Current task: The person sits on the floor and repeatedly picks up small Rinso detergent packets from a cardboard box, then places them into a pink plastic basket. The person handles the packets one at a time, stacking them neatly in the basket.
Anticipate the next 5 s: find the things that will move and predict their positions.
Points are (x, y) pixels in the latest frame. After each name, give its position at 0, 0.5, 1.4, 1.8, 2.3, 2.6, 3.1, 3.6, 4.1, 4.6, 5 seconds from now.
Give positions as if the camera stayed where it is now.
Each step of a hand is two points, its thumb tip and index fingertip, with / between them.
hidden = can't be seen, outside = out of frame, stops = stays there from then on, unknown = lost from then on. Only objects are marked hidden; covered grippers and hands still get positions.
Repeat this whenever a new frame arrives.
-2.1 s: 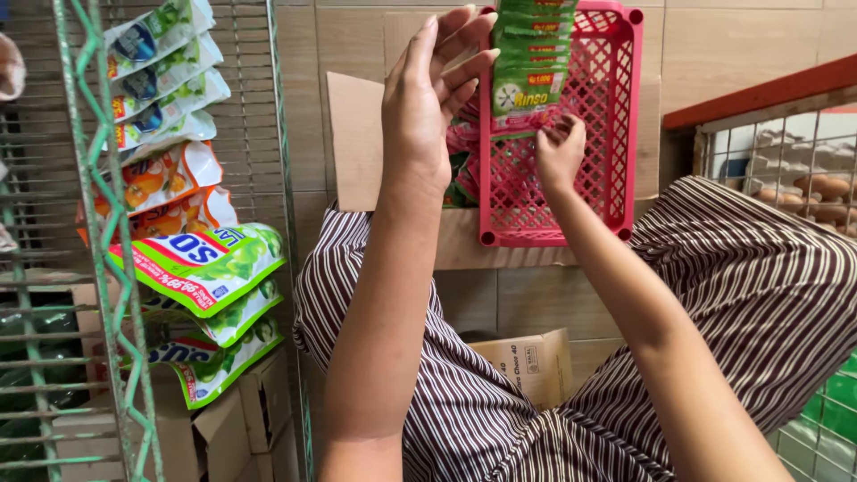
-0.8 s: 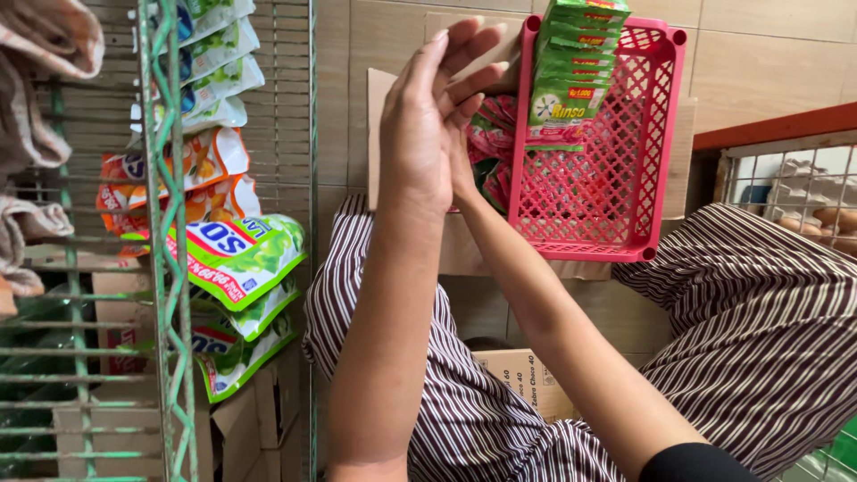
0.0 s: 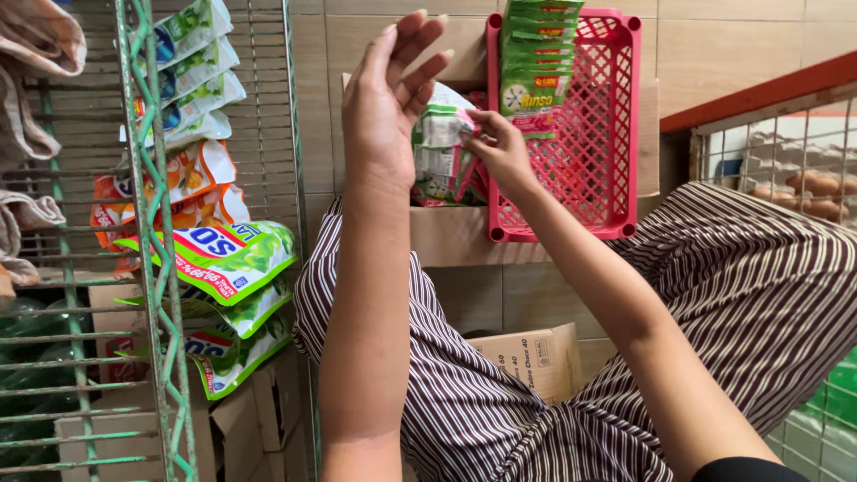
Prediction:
green and pink Rinso sachet: hidden hidden hidden (420, 148) (597, 141) (577, 189) (605, 127) (558, 126) (522, 86) (526, 88) (519, 91)
green and pink Rinso sachet: (442, 141) (579, 153) (556, 196) stops
green and pink Rinso sachet: hidden hidden hidden (424, 158) (599, 149) (582, 183) (620, 110) (609, 171) (608, 164) (608, 164) (623, 150)
green and pink Rinso sachet: (447, 127) (580, 146) (579, 161) (579, 161) (579, 161) (579, 161) (579, 161) hidden hidden hidden hidden
left hand: (387, 34)/(416, 18) (378, 43)/(408, 26) (346, 23)/(376, 5) (353, 21)/(383, 3) (433, 40)/(459, 33) (475, 73)/(500, 70) (563, 118)/(577, 123) (559, 121)/(561, 119) (520, 93)/(493, 71) (517, 81)/(505, 65) (508, 82)/(499, 65)
right hand: (460, 136)/(462, 110) (587, 174)/(577, 151) (392, 142)/(400, 116) (434, 143)/(425, 127) (607, 168)/(598, 135) (608, 184)/(593, 144) (635, 132)/(635, 120) (629, 144)/(616, 139) (574, 165)/(582, 117) (544, 197)/(511, 161) (540, 180)/(529, 165)

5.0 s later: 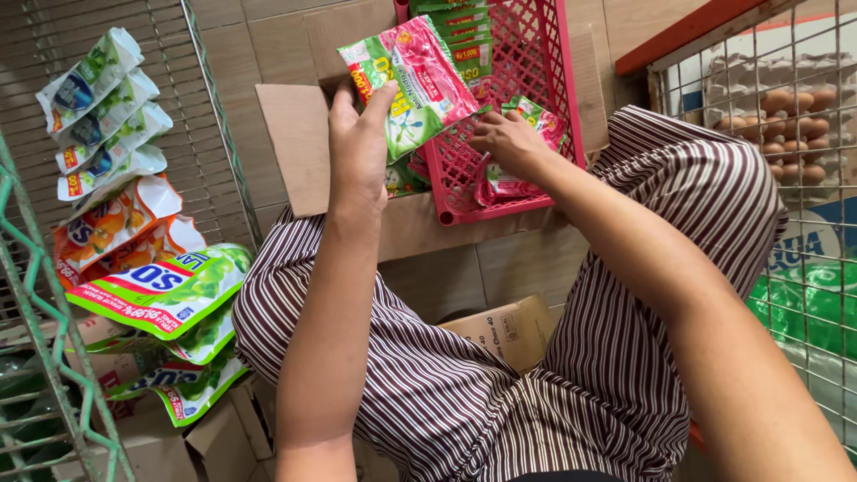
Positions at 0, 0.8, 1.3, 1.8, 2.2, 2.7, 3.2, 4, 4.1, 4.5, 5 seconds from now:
green and pink Rinso sachet: (408, 86) (415, 85) (417, 88) (415, 84) (416, 85) (417, 85) (416, 80) (505, 97) (508, 98) (512, 103) (493, 115)
green and pink Rinso sachet: (509, 185) (509, 185) (513, 173) (514, 132) (544, 88) stops
green and pink Rinso sachet: hidden hidden hidden hidden (507, 143) (509, 144) (516, 154) (526, 157) stops
left hand: (390, 81)/(384, 62) (393, 82)/(388, 66) (397, 83)/(393, 66) (394, 82)/(389, 62) (394, 83)/(391, 61) (396, 81)/(393, 65) (393, 79)/(392, 62) (476, 70)/(492, 58) (480, 69)/(496, 57) (492, 77)/(506, 68) (503, 108)/(492, 104)
right hand: (488, 160)/(474, 147) (550, 123)/(552, 85) (499, 185)/(488, 177) (540, 129)/(532, 101) (501, 164)/(484, 126) (495, 169)/(500, 149) (493, 163)/(493, 131) (549, 80)/(526, 69) (552, 83)/(529, 69) (555, 73)/(537, 64) (538, 128)/(531, 101)

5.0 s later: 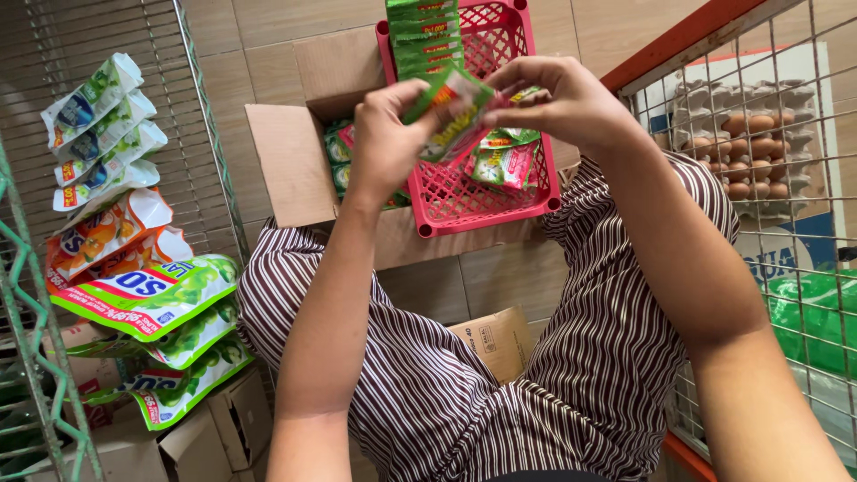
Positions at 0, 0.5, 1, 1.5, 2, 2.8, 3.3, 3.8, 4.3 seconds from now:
green and pink Rinso sachet: (453, 114) (469, 84) (475, 83) (484, 91) (483, 83) (429, 106) (419, 101) (424, 97) (429, 87)
left hand: (460, 106)/(452, 104) (441, 83)/(409, 51) (435, 86)/(435, 72) (461, 114)/(449, 79) (454, 129)/(449, 103) (397, 61)/(406, 50) (396, 51)/(405, 40) (397, 45)/(408, 37) (394, 44)/(405, 34)
right hand: (493, 125)/(488, 101) (501, 86)/(490, 64) (499, 82)/(491, 65) (498, 93)/(496, 77) (507, 80)/(506, 65) (449, 118)/(443, 102) (438, 111)/(453, 59) (426, 152)/(477, 75) (427, 131)/(466, 77)

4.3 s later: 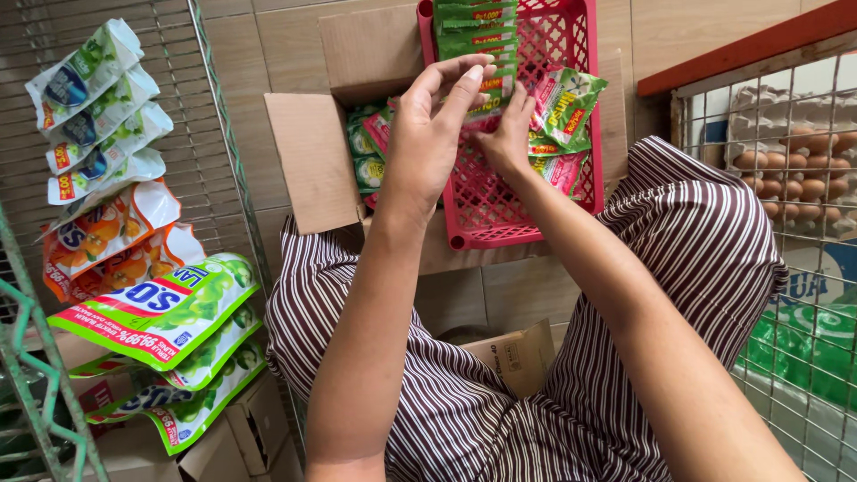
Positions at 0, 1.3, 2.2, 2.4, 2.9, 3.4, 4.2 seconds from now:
green and pink Rinso sachet: (566, 103) (566, 103) (566, 103) (566, 103) (564, 99) (589, 81) (570, 105)
left hand: (475, 73)/(486, 59) (475, 75)/(485, 62) (478, 79)/(489, 64) (479, 80)/(490, 68) (475, 82)/(486, 70) (477, 97)/(484, 87) (510, 119)/(525, 106)
right hand: (466, 135)/(516, 78) (464, 131)/(519, 75) (460, 136)/(525, 79) (481, 141)/(532, 81) (562, 104)/(631, 73) (597, 68)/(606, 67) (669, 99)/(624, 88)

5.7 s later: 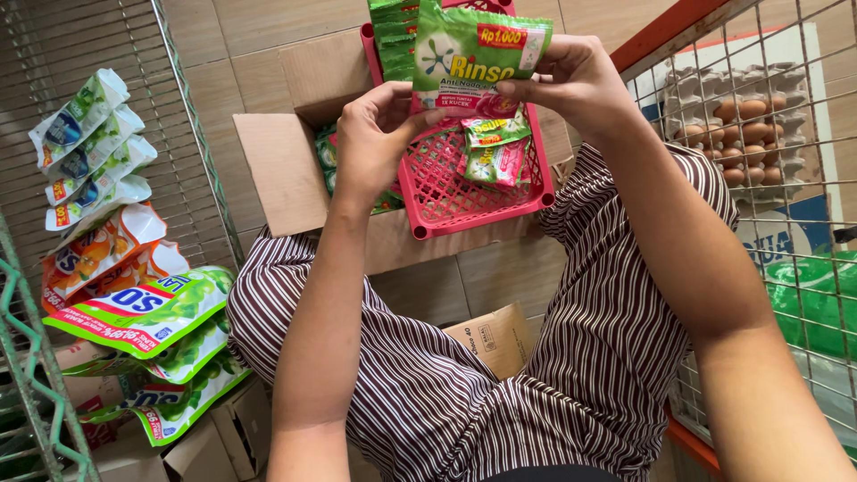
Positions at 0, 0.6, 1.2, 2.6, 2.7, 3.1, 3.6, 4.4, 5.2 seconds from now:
green and pink Rinso sachet: (479, 63) hidden (369, 122) (386, 92) stops
green and pink Rinso sachet: (497, 130) (497, 130) (497, 130) (497, 130) (497, 130) (497, 130) (483, 114) (455, 84) (444, 66)
left hand: (442, 111)/(436, 86) (438, 110)/(435, 80) (435, 113)/(423, 93) (343, 36)/(376, 43) (341, 36)/(377, 44) (340, 37)/(379, 48) (369, 57)/(393, 61) (440, 114)/(425, 83) (430, 117)/(403, 74)
right hand: (508, 92)/(500, 64) (485, 97)/(469, 85) (478, 129)/(486, 107) (452, 112)/(456, 107) (446, 113)/(457, 107) (446, 119)/(461, 88) (493, 150)/(495, 132) (505, 84)/(485, 73) (494, 59)/(483, 25)

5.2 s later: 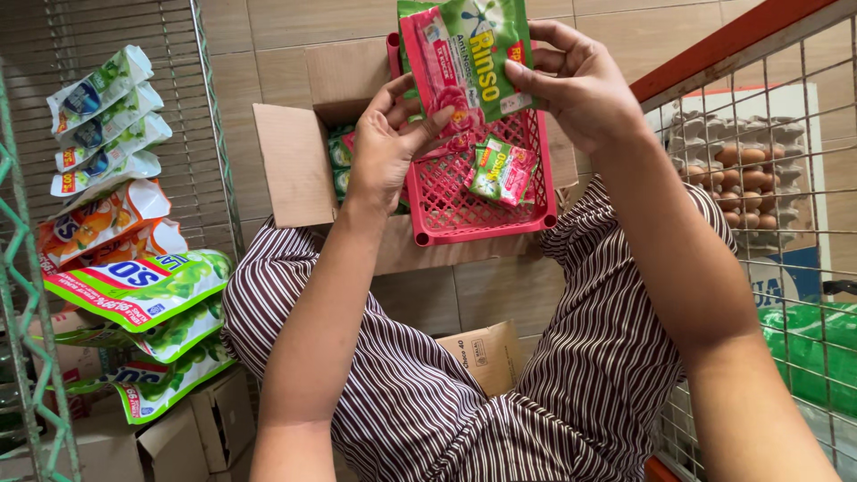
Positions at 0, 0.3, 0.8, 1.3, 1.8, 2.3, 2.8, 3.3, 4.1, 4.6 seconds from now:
green and pink Rinso sachet: (469, 64) (454, 103) (458, 131) (410, 109) (401, 114) (397, 106) (451, 111) (435, 118) (433, 102) (432, 104)
left hand: (446, 118)/(424, 75) (420, 113)/(418, 77) (441, 127)/(442, 110) (434, 122)/(436, 114) (446, 125)/(438, 101) (438, 117)/(437, 98) (370, 57)/(393, 51) (373, 39)/(402, 38) (388, 32)/(417, 38) (384, 40)/(412, 46)
right hand: (514, 69)/(507, 37) (510, 105)/(496, 75) (479, 90)/(476, 88) (473, 121)/(471, 91) (486, 115)/(481, 98) (483, 124)/(474, 109) (498, 128)/(501, 116) (461, 135)/(466, 124) (433, 155)/(490, 101) (462, 144)/(491, 85)

